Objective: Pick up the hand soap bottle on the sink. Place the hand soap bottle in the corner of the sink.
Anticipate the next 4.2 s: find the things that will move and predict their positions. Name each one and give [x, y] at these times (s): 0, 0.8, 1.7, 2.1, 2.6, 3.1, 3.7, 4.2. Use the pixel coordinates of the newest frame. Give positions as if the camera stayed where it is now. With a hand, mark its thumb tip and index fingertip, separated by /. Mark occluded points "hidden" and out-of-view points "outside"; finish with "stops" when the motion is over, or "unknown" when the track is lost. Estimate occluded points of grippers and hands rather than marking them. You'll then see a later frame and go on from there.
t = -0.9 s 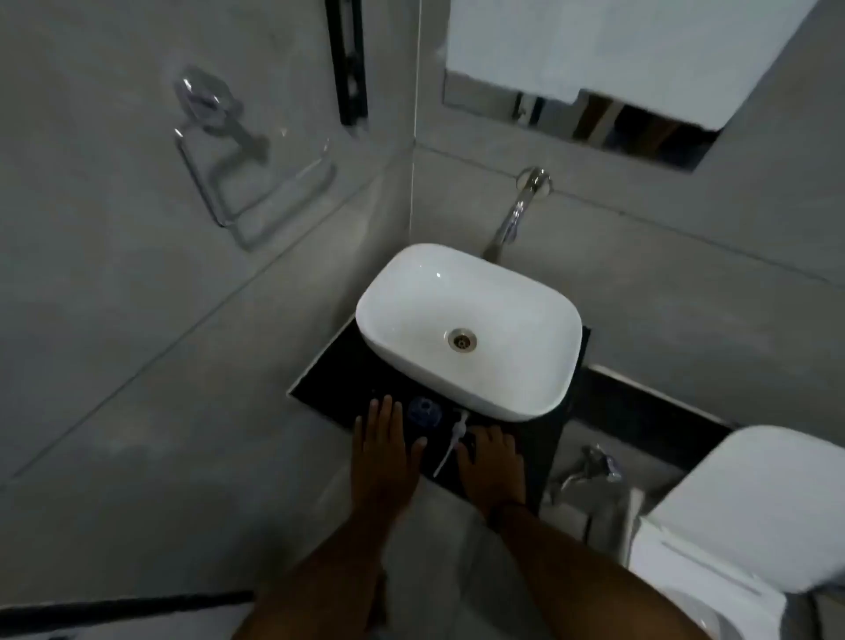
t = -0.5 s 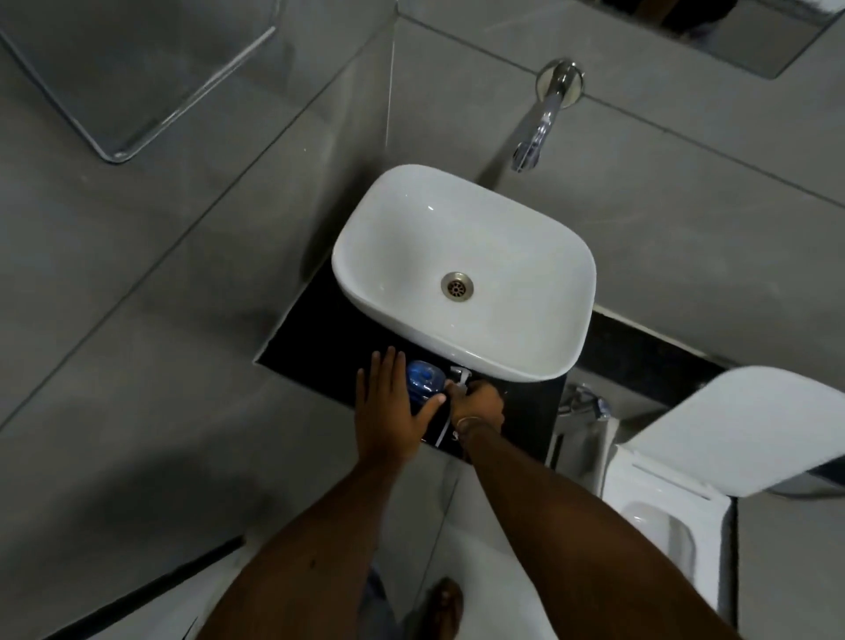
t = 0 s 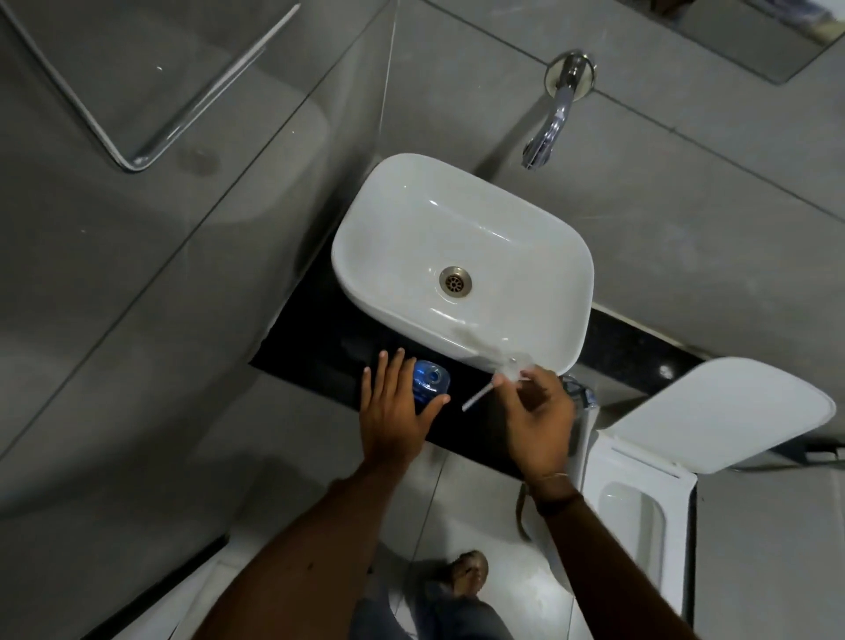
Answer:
white soap pump with tube: [506, 375] [435, 373] stops
right hand: [497, 380]/[507, 369] [428, 383]/[428, 366] [422, 388]/[427, 368] [421, 384]/[425, 366] [411, 377]/[439, 356] [431, 371]/[437, 356] [442, 368]/[444, 362] [466, 394]/[463, 387]

